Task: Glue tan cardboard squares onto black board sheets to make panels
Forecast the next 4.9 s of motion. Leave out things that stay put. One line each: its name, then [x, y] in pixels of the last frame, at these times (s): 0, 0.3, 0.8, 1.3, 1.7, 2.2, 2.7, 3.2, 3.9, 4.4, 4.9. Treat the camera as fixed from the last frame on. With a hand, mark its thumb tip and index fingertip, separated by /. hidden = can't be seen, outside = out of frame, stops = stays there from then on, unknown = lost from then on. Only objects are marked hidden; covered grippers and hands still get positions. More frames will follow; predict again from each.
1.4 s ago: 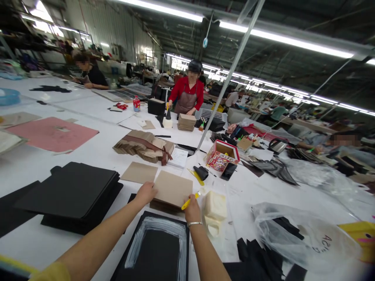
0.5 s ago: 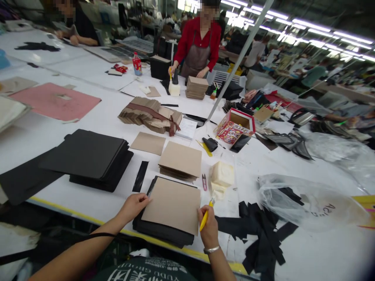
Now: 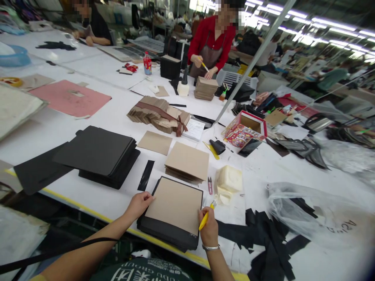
yellow-handled glue brush: [206, 217] [208, 217] [206, 216] [203, 213] [202, 213] [189, 202] [184, 188] [216, 205] [223, 238] [241, 258] [215, 239]
black fabric strip: hidden hidden hidden hidden hidden hidden hidden [233, 236] [232, 235] [241, 250] [191, 235]
left hand: [154, 197]/[151, 203] [155, 198]/[151, 204] [157, 198]/[151, 204] [156, 196]/[151, 202] [156, 197]/[151, 202] [171, 209]/[176, 195] [174, 218]/[180, 209] [173, 218]/[179, 210] [173, 221]/[179, 211] [186, 229]/[191, 208] [193, 250]/[190, 248]
right hand: [200, 211]/[202, 212] [201, 211]/[204, 211] [202, 211]/[203, 209] [200, 209]/[201, 208] [198, 210]/[199, 208] [186, 204]/[185, 198] [179, 183]/[177, 185] [210, 200]/[209, 201] [218, 240]/[216, 234] [228, 252]/[232, 246] [205, 234]/[210, 231]

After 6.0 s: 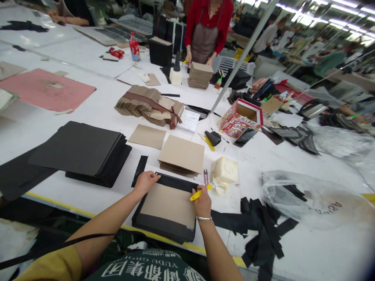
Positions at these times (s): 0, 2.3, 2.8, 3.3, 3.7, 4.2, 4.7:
yellow-handled glue brush: [201, 193] [216, 209] [198, 220] [199, 215] [237, 201] [229, 206] [241, 208]
black board sheet: [77, 148] hidden [148, 189] [169, 206] stops
right hand: [194, 190]/[197, 188] [207, 204]/[210, 205] [190, 215]/[194, 210] [192, 213]/[195, 211] [236, 197]/[230, 197] [227, 204]/[225, 200] [232, 200]/[230, 201]

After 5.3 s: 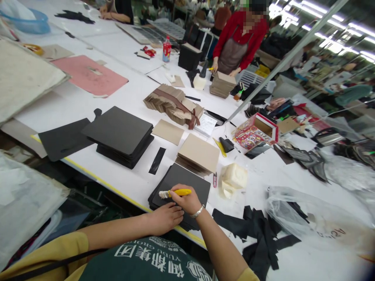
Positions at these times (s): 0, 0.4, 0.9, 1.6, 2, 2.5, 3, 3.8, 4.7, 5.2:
yellow-handled glue brush: [176, 193] [187, 172] [223, 195] [217, 238] [224, 170] [217, 167] [217, 167] [219, 168] [223, 168] [219, 211]
tan cardboard square: [199, 152] [199, 152] [199, 152] [199, 152] [201, 153] [202, 151] [204, 151] [206, 150] [211, 148] [190, 190]
left hand: [177, 225]/[185, 220] [178, 224]/[187, 217] [180, 216]/[188, 210] [178, 221]/[188, 212] [188, 146]/[185, 143] [192, 143]/[191, 141] [196, 145]/[197, 141] [196, 142]/[197, 144] [207, 143]/[204, 144] [173, 181]/[167, 186]
right hand: [173, 191]/[171, 192] [185, 170]/[183, 171] [221, 189]/[218, 191] [214, 237]/[209, 235] [222, 167]/[222, 166] [216, 164]/[218, 163] [216, 165]/[217, 164] [217, 164]/[219, 164] [220, 164]/[223, 165] [215, 203]/[216, 203]

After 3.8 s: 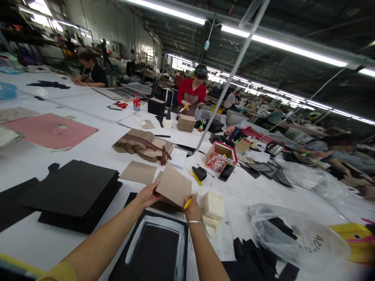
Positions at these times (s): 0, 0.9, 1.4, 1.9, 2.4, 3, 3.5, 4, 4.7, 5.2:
yellow-handled glue brush: [189, 202] [192, 202] [194, 262] [188, 262] [188, 262] [188, 261] [185, 257] [188, 236] [201, 241] outside
tan cardboard square: [174, 186] [177, 183] [160, 241] [156, 244] stops
left hand: [160, 181]/[161, 182] [168, 181]/[167, 182] [136, 236]/[129, 246] [131, 239]/[126, 248] [133, 240]/[125, 250] [133, 238]/[126, 247] [131, 239]/[125, 245] [145, 255]/[152, 242] [147, 260]/[154, 247] [149, 264]/[156, 248]
right hand: [186, 199]/[189, 198] [189, 198]/[192, 197] [188, 251]/[190, 250] [183, 255]/[185, 254] [184, 255]/[185, 254] [182, 254]/[184, 252] [180, 252]/[184, 249] [188, 230]/[183, 228] [198, 236]/[196, 237] outside/[208, 278]

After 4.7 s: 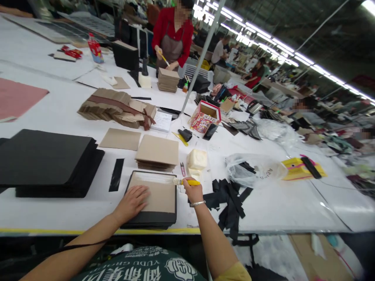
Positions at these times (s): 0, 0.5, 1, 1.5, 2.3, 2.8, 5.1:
yellow-handled glue brush: [188, 183] [196, 207] [205, 207] [195, 193] [176, 178] [176, 180] [195, 207]
black fabric strip: [203, 199] [203, 199] [204, 201] [164, 196] [154, 176] [155, 175] [166, 184]
left hand: [145, 202]/[149, 193] [147, 204]/[151, 194] [151, 204]/[154, 189] [153, 202]/[154, 204] [135, 173]/[132, 179] [139, 173]/[132, 179] unknown
right hand: [185, 179]/[184, 181] [195, 208]/[194, 204] [199, 206]/[201, 201] [185, 189]/[189, 186] [170, 177]/[172, 175] [172, 177]/[174, 175] [190, 202]/[191, 199]

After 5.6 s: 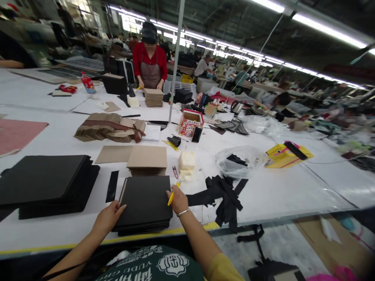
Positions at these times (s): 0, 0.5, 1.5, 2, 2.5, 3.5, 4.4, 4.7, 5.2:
yellow-handled glue brush: [173, 194] [193, 175] [157, 159] [138, 151] [151, 155] [184, 167] [177, 188] [175, 195] [170, 195]
tan cardboard square: [147, 157] [147, 157] [147, 157] [147, 157] [147, 157] [148, 156] [147, 182] [146, 195] [145, 194]
left hand: [125, 206]/[118, 211] [122, 204]/[115, 210] [146, 175]/[149, 165] [151, 174]/[152, 164] [152, 175]/[153, 164] [149, 162]/[150, 161] [110, 182]/[118, 182] [118, 195]/[119, 202] [119, 194]/[119, 201]
right hand: [171, 191]/[172, 188] [191, 172]/[189, 175] unknown

